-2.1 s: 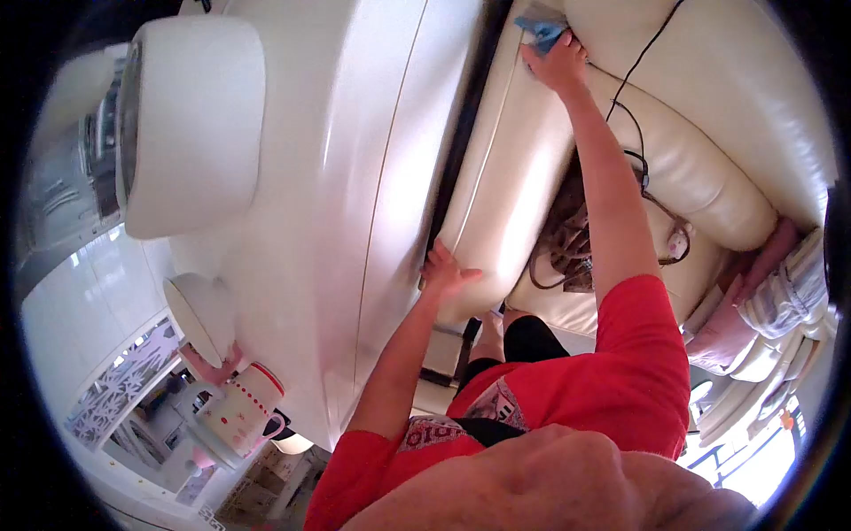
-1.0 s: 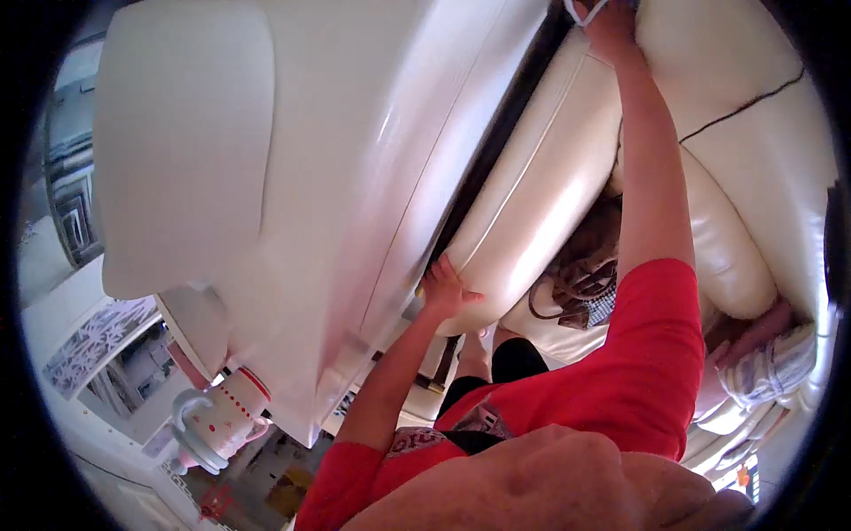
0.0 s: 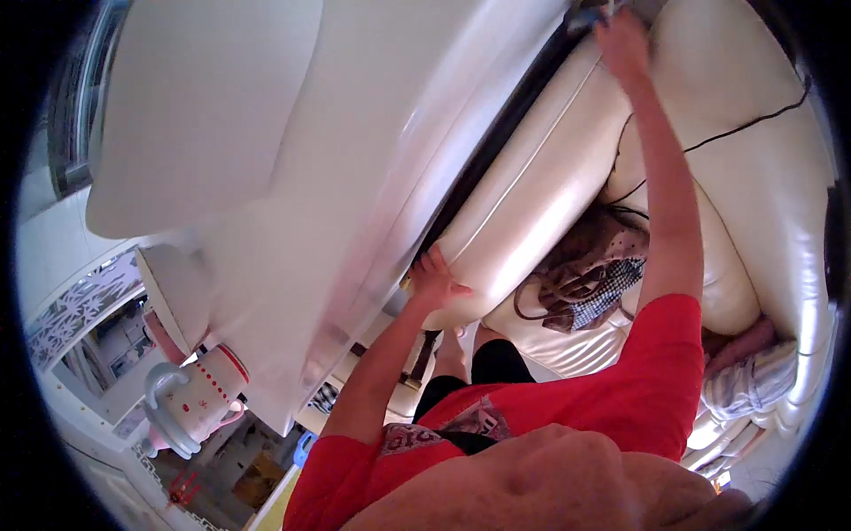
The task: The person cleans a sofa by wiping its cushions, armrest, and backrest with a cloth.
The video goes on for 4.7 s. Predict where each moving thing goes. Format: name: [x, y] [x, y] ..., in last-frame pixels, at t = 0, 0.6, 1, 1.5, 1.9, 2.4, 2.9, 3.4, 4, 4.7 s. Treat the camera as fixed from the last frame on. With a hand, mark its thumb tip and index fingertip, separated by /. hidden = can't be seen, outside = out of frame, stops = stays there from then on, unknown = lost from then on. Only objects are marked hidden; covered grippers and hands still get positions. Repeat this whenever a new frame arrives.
blue-grey cleaning cloth: [588, 17] [546, 85] [514, 137] [547, 71] [566, 32] [493, 143] [434, 230] [410, 353] [426, 297] [482, 161]
left hand: [469, 294]/[430, 245] [469, 293]/[432, 244] [470, 294]/[430, 245] [469, 293]/[429, 245] [468, 294]/[432, 243] [471, 294]/[433, 246] [435, 340]/[398, 319] [385, 352]/[386, 350] [397, 329]/[423, 317] [403, 334]/[413, 329]
right hand: [590, 26]/[603, 17] [598, 33]/[601, 32] [513, 156]/[520, 157] [565, 22]/[573, 16] [527, 49]/[534, 31] [452, 164]/[454, 139] [405, 265]/[404, 250] [402, 348]/[401, 340] [427, 305]/[430, 286] [455, 199]/[470, 176]

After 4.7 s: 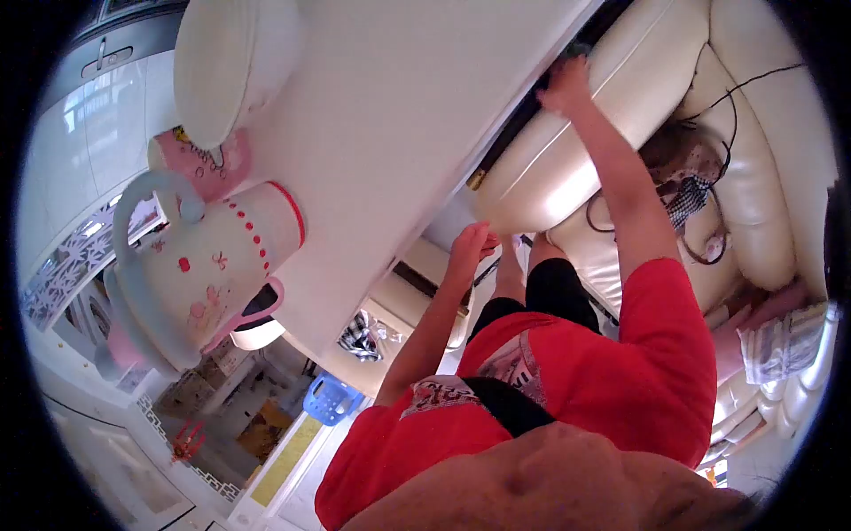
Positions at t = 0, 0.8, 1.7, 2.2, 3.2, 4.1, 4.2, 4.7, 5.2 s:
blue-grey cleaning cloth: [572, 56] [477, 199] [638, 137] [708, 45] hidden [671, 142] [678, 165] [675, 116] [657, 126]
brown handbag with checkered scarf: [683, 179] [683, 179] [683, 179] [683, 179] [707, 257] [712, 264] stops
left hand: [483, 226]/[490, 225] [441, 279]/[448, 275] [528, 191]/[509, 164] [588, 163]/[536, 106] [586, 162]/[536, 105] [587, 165]/[538, 106] [587, 160]/[536, 101] [590, 163]/[542, 104] [590, 165]/[537, 109]
right hand: [543, 89]/[557, 70] [481, 210]/[479, 197] [622, 154]/[637, 140] [704, 54]/[708, 49] [728, 261]/[729, 261] [671, 163]/[671, 147] [670, 165]/[671, 150] [668, 127]/[669, 116] [648, 133]/[646, 129]

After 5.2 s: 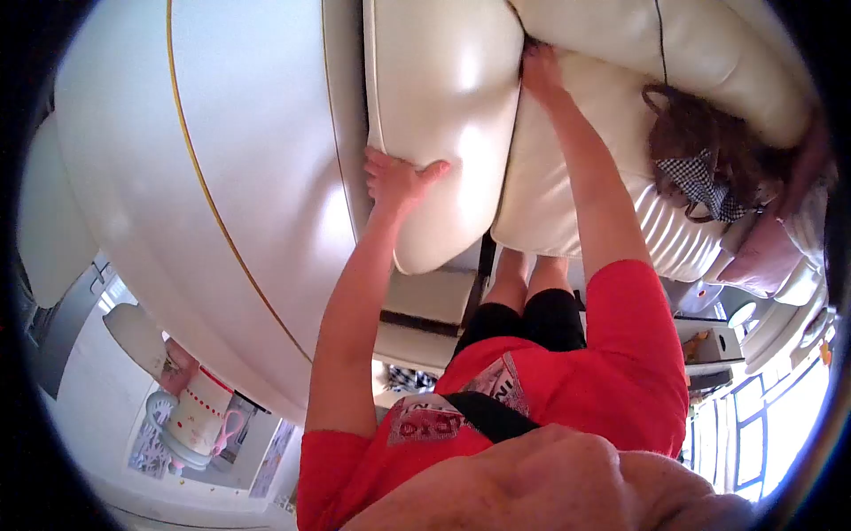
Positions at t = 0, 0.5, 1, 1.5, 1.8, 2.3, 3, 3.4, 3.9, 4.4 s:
blue-grey cleaning cloth: [532, 45] [509, 175] [511, 141] [489, 226] [516, 136] [489, 219] [523, 37] [536, 48] [520, 108] [495, 189]
right hand: [526, 62]/[525, 58] [500, 202]/[500, 192] [505, 145]/[513, 141] [477, 224]/[498, 207] [498, 111]/[514, 99] [484, 223]/[503, 209] [514, 47]/[518, 42] [528, 54]/[533, 47] [507, 166]/[511, 148] [495, 171]/[491, 163]

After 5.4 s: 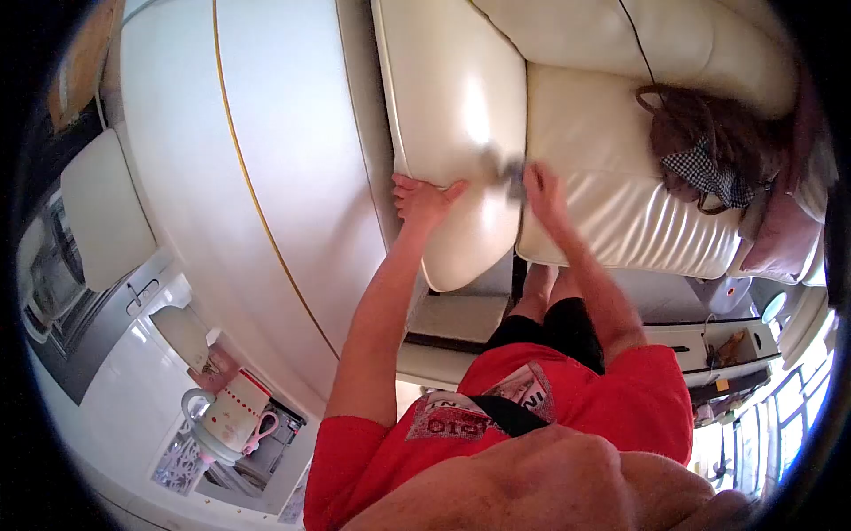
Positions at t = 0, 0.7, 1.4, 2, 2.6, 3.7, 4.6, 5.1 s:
blue-grey cleaning cloth: [515, 179] [502, 185] [553, 65] outside outside [545, 38] outside [779, 54]
black charging cable: [638, 42] [638, 42] [638, 42] [638, 42] [638, 42] outside [503, 85] [503, 85]
left hand: [465, 186]/[391, 177] [465, 183]/[392, 178] [462, 185]/[389, 175] [462, 187]/[389, 179] [465, 188]/[389, 178] [466, 187]/[390, 179] [453, 193]/[390, 181] [445, 198]/[401, 177]
right hand: [525, 171]/[527, 176] [490, 217]/[489, 198] [557, 91]/[551, 65] [502, 24]/[474, 7] [527, 26]/[499, 6] [522, 29]/[539, 34] outside [760, 52]/[765, 38]

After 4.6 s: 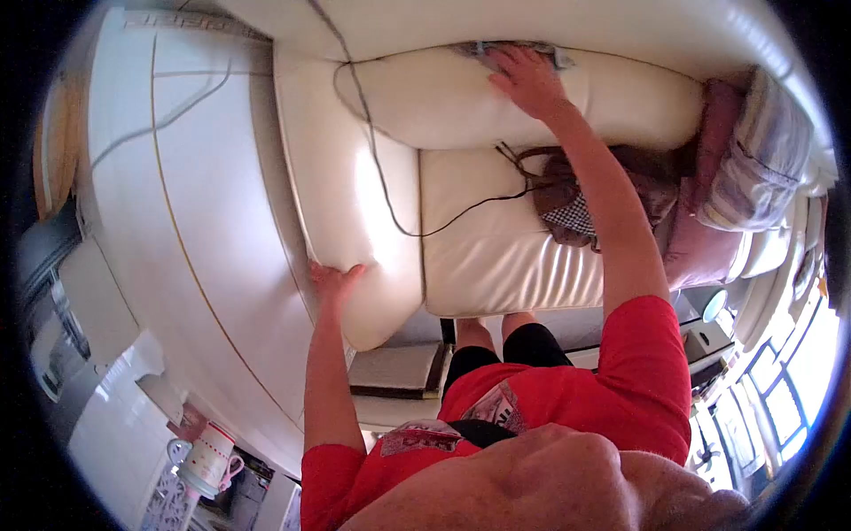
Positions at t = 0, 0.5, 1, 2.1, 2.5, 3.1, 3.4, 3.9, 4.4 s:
blue-grey cleaning cloth: [513, 54] [675, 83] [698, 90] [446, 101] [485, 121] [690, 132] [636, 157] [532, 144] [504, 155]
brown handbag with checkered scarf: [585, 196] [585, 196] [585, 196] [585, 196] [585, 196] [585, 196] [585, 196] [560, 209] [612, 216]
left hand: [361, 269]/[310, 261] [355, 273]/[319, 256] [350, 278]/[328, 264] [363, 269]/[316, 251] [360, 268]/[320, 254] [353, 271]/[321, 254] [349, 278]/[332, 263] [354, 271]/[318, 262] [356, 269]/[320, 255]
right hand: [491, 75]/[493, 49] [650, 88]/[660, 71] [695, 99]/[701, 94] [430, 122]/[428, 103] [488, 140]/[477, 131] [674, 128]/[680, 132] [623, 150]/[634, 153] [516, 144]/[526, 134] [510, 165]/[506, 156]

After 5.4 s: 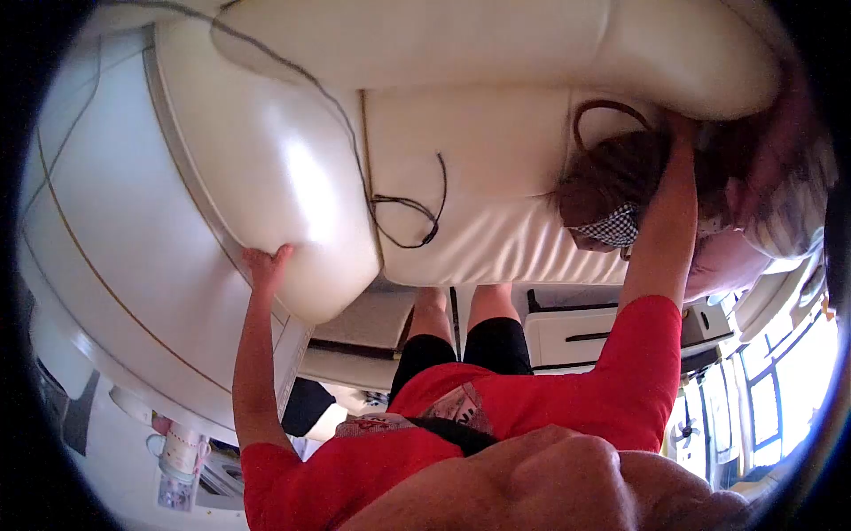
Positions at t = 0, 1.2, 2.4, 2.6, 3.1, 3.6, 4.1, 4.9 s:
blue-grey cleaning cloth: hidden [391, 93] [494, 89] [476, 120] [391, 252] [391, 145] [351, 183] [349, 321]
black charging cable: [359, 166] [359, 166] [393, 232] [355, 234] [268, 234] [293, 241] stops
left hand: [288, 246]/[266, 232] [303, 239]/[243, 237] [420, 263]/[412, 258] [340, 258]/[341, 260] [193, 208]/[188, 198] [237, 201]/[230, 195] stops
right hand: [663, 95]/[676, 88] [371, 112]/[368, 101] [490, 106]/[498, 98] [450, 137]/[454, 122] [401, 260]/[388, 256] [374, 163]/[364, 150] [348, 210]/[342, 188] [356, 324]/[343, 311]

